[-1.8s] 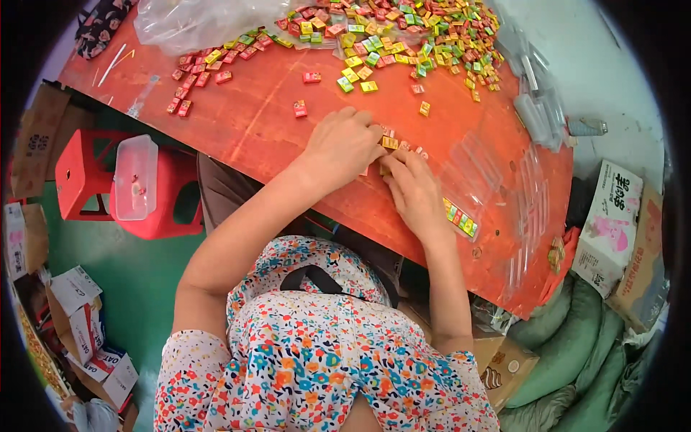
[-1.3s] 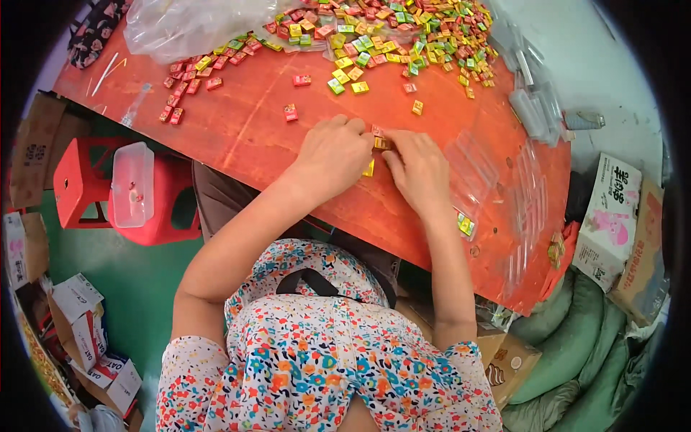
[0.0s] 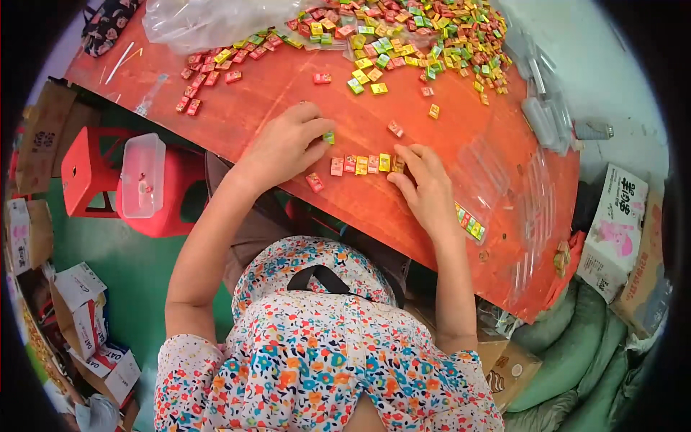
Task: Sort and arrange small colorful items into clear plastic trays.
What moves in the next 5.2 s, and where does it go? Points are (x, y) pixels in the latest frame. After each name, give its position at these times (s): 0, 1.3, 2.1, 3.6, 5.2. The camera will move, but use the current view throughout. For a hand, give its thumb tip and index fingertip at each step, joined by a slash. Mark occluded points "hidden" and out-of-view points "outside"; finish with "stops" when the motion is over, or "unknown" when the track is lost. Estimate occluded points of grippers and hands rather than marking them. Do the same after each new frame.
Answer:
row of colorful wrapped candies: (367, 164) (355, 166) (372, 165) (460, 190) (463, 195)
left hand: (325, 143)/(337, 125) (341, 183)/(342, 149) (341, 176)/(343, 151) (439, 232)/(464, 177) (440, 180)/(446, 176)
right hand: (389, 174)/(396, 149) (382, 185)/(385, 152) (386, 178)/(389, 150) (451, 219)/(474, 190) (461, 223)/(477, 205)

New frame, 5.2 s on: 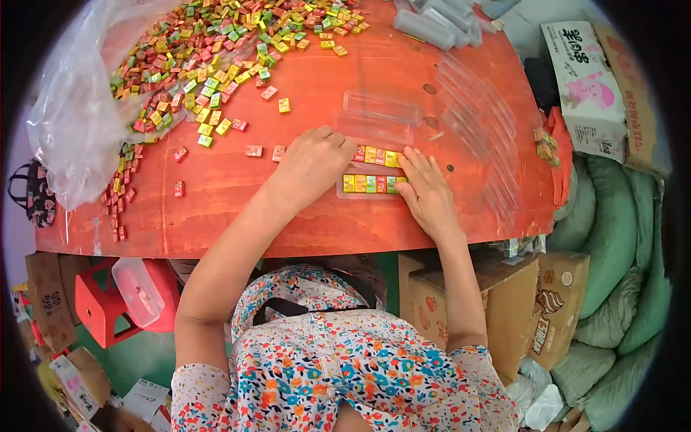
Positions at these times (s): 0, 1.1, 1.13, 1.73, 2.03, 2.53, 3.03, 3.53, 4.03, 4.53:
clear plastic tray filled with candies: (374, 185) (389, 197) (391, 198) (363, 201) stops
row of colorful wrapped candies: (376, 157) (393, 162) (395, 163) (387, 162) stops
row of colorful wrapped candies: hidden hidden hidden (301, 153) (300, 156) (295, 181) (290, 176) (276, 175) (277, 166) (278, 165)
clear plastic tray: (376, 158) (393, 164) (395, 164) (387, 163) stops
left hand: (340, 160)/(343, 151) (351, 181)/(357, 152) (352, 182)/(357, 152) (258, 165)/(262, 144) (286, 165)/(277, 148) (286, 177)/(273, 170) (267, 199)/(253, 192) (263, 199)/(250, 187) (264, 187)/(254, 173) (268, 186)/(256, 171)
right hand: (395, 184)/(403, 156) (409, 182)/(415, 160) (409, 182)/(415, 160) (319, 148)/(300, 135) (319, 156)/(309, 137) (309, 172)/(304, 155) (248, 117)/(247, 104) (275, 185)/(266, 161) (295, 171)/(288, 155) (291, 175)/(297, 166)

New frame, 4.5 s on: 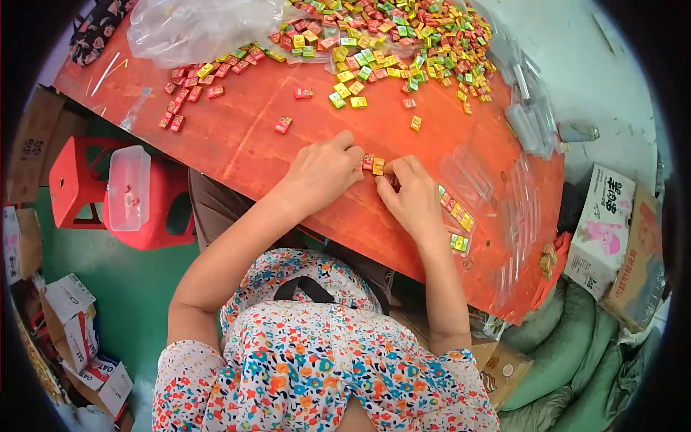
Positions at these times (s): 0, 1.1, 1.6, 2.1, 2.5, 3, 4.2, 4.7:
row of colorful wrapped candies: (373, 164) (367, 160) (367, 164) (374, 165) (374, 165) (366, 162) (466, 185) (470, 202)
left hand: (356, 177)/(354, 157) (335, 112)/(333, 96) (347, 168)/(355, 149) (387, 134)/(392, 120) (391, 127)/(390, 123) (330, 168)/(335, 146) (437, 187)/(449, 164) (442, 224)/(457, 169)
right hand: (381, 180)/(389, 176) (377, 122)/(376, 106) (382, 175)/(392, 157) (420, 149)/(422, 134) (414, 172)/(418, 158) (397, 180)/(400, 155) (463, 202)/(473, 188) (441, 206)/(460, 177)

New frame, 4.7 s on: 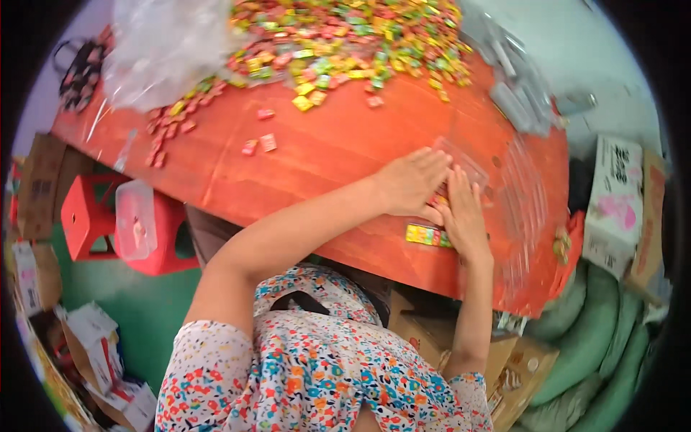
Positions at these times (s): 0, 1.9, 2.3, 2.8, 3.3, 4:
row of colorful wrapped candies: (445, 184) (429, 168) stops
row of colorful wrapped candies: hidden (288, 156) (289, 159) (281, 170) (285, 157) (293, 161)
left hand: (421, 213)/(426, 152) (278, 122)/(272, 114) (259, 167)/(260, 148) (258, 173)/(259, 156) (265, 170)/(264, 142) (286, 161)/(282, 147)
right hand: (418, 195)/(433, 159) (316, 114)/(309, 105) (313, 140)/(310, 124) (289, 190)/(275, 149) (297, 173)/(293, 138) (304, 165)/(305, 139)

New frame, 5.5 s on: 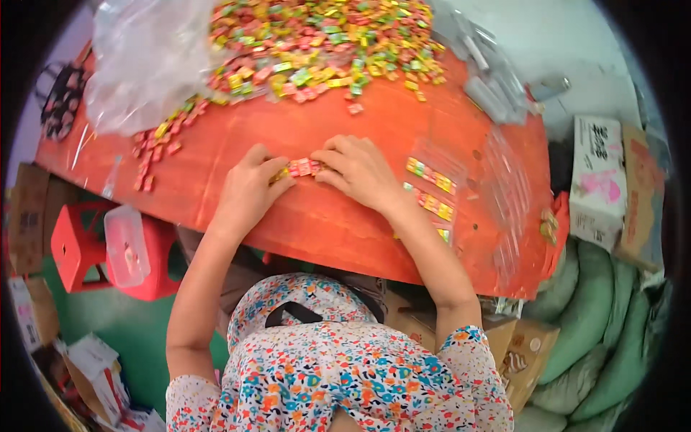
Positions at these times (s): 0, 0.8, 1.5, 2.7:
clear plastic tray filled with candies: (437, 233) (437, 233) (437, 233) (421, 211)
row of colorful wrapped candies: (302, 167) (448, 166) (441, 161) (429, 167)
clear plastic tray: (429, 203) (429, 203) (429, 203) (421, 215)
left hand: (303, 178)/(298, 156) (434, 168)/(439, 151) (430, 197)/(434, 148) (390, 196)/(382, 184)
right hand: (334, 174)/(332, 151) (453, 180)/(461, 165) (437, 191)/(450, 163) (440, 222)/(453, 210)

